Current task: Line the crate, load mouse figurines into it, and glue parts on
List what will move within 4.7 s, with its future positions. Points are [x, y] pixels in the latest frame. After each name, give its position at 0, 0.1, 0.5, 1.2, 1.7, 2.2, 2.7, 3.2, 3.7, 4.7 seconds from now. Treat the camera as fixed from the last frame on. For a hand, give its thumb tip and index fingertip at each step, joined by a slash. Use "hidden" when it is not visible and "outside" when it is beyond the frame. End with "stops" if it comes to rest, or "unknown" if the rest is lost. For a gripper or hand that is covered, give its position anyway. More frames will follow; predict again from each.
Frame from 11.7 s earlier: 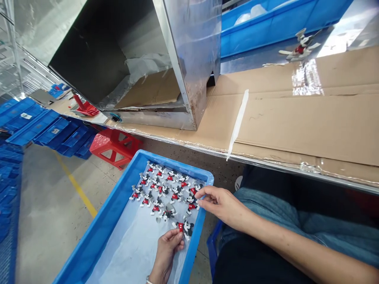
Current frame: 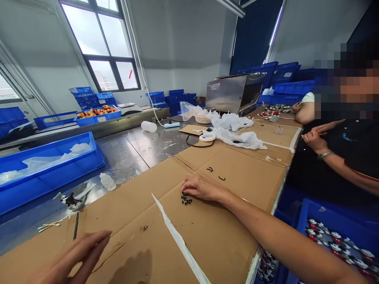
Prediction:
tiny black plastic part: hidden hidden hidden hidden hidden [185, 185] [186, 185] [186, 188] [188, 181] [190, 179]
right hand: [184, 192]/[183, 194] [184, 193]/[183, 195] [185, 195]/[184, 196] [189, 184]/[186, 188] [187, 191]/[188, 195] [185, 183]/[186, 186] [186, 183]/[188, 187] [194, 192]/[194, 192] [190, 180]/[190, 185] [191, 177]/[191, 180]

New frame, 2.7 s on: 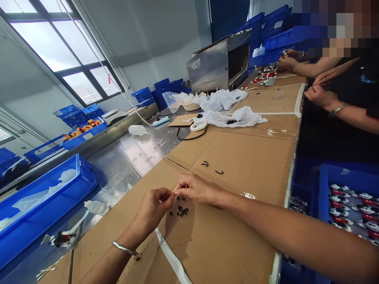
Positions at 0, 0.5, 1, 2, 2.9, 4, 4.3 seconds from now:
tiny black plastic part: [175, 196] [178, 197] [177, 189] [176, 189] [173, 185] [173, 186] [172, 188]
left hand: [174, 196]/[174, 203] [175, 198]/[177, 200] [176, 192]/[178, 195] [177, 189]/[178, 193] [177, 184]/[176, 189] [175, 186]/[173, 187] [175, 189]/[173, 190]
right hand: [175, 192]/[178, 196] [188, 199]/[187, 200] [179, 188]/[180, 193] [177, 186]/[178, 190] [175, 184]/[173, 187] [175, 184]/[172, 185] [176, 186]/[174, 189]

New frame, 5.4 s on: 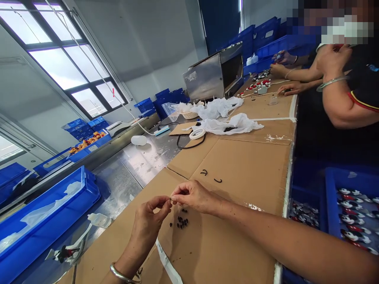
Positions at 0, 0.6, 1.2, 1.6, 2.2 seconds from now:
left hand: [174, 200]/[173, 203] [175, 201]/[175, 204] [174, 200]/[175, 205] [172, 206]/[174, 210] [133, 231]/[129, 253]

